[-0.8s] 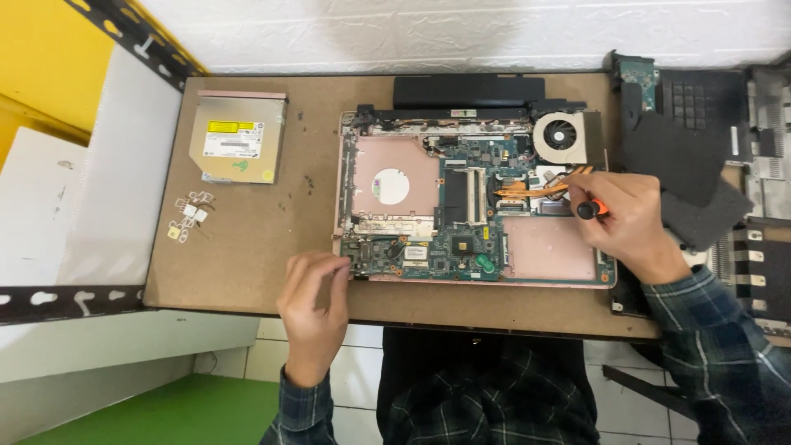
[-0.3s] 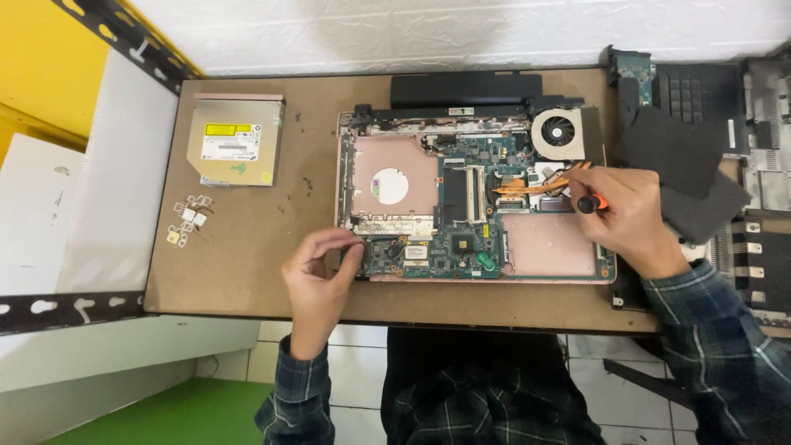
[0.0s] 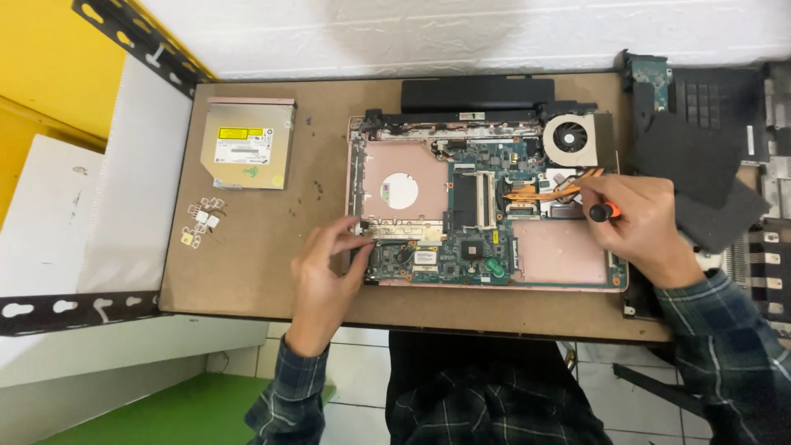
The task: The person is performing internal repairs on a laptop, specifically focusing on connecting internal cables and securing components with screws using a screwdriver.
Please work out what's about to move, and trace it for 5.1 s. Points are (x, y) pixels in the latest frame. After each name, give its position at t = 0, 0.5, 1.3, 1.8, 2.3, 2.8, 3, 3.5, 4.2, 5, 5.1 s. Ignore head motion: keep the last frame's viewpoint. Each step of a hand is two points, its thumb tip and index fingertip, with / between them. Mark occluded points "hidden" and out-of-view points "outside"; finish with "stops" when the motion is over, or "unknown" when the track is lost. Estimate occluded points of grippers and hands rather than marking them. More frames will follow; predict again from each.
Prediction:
orange and black screwdriver: (608, 210) (611, 211) (619, 210) (572, 317) (561, 341) (567, 343) (731, 304) (748, 338) (738, 374) (661, 313) (662, 315)
left hand: (368, 249)/(359, 219) (368, 241)/(387, 218) (382, 248)/(383, 204) (484, 302)/(452, 245) (486, 302)/(477, 283) (481, 305)/(485, 309) (499, 315)/(505, 319) (532, 348)/(537, 351) (529, 367)/(525, 360) (512, 341)/(497, 334) (517, 346)/(498, 334)
right hand: (595, 186)/(582, 193) (598, 189)/(585, 195) (601, 187)/(588, 189) (503, 313)/(486, 289) (502, 303)/(496, 295) (498, 323)/(491, 301) (752, 313)/(749, 281) (767, 337)/outside (763, 404)/(787, 387) (675, 313)/(693, 303) (680, 316)/(698, 307)

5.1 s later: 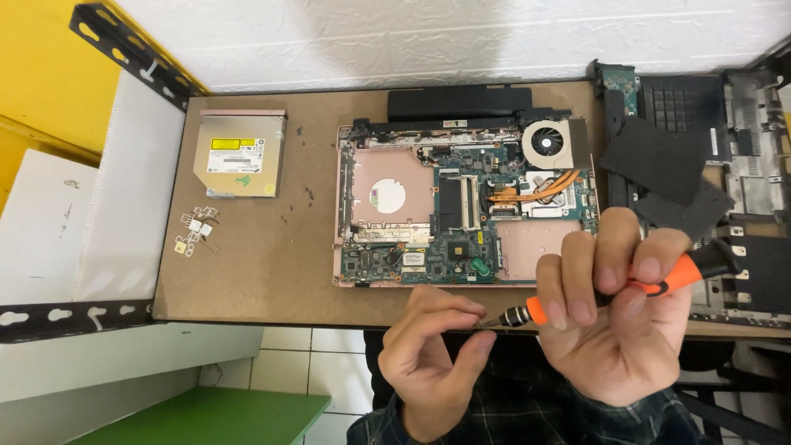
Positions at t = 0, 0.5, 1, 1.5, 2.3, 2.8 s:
orange and black screwdriver: (614, 290) (479, 233) (303, 228) (306, 230) (335, 239) (313, 238)
left hand: (493, 330)/(476, 320) (464, 290)/(446, 211) (332, 240)/(327, 234) (338, 239)/(331, 239) (357, 238)/(343, 244) (338, 240)/(328, 246)
right hand: (629, 291)/(643, 280) (451, 254)/(421, 233) (410, 261)/(397, 245) (401, 267)/(394, 245) (404, 266)/(395, 247) (402, 260)/(396, 243)

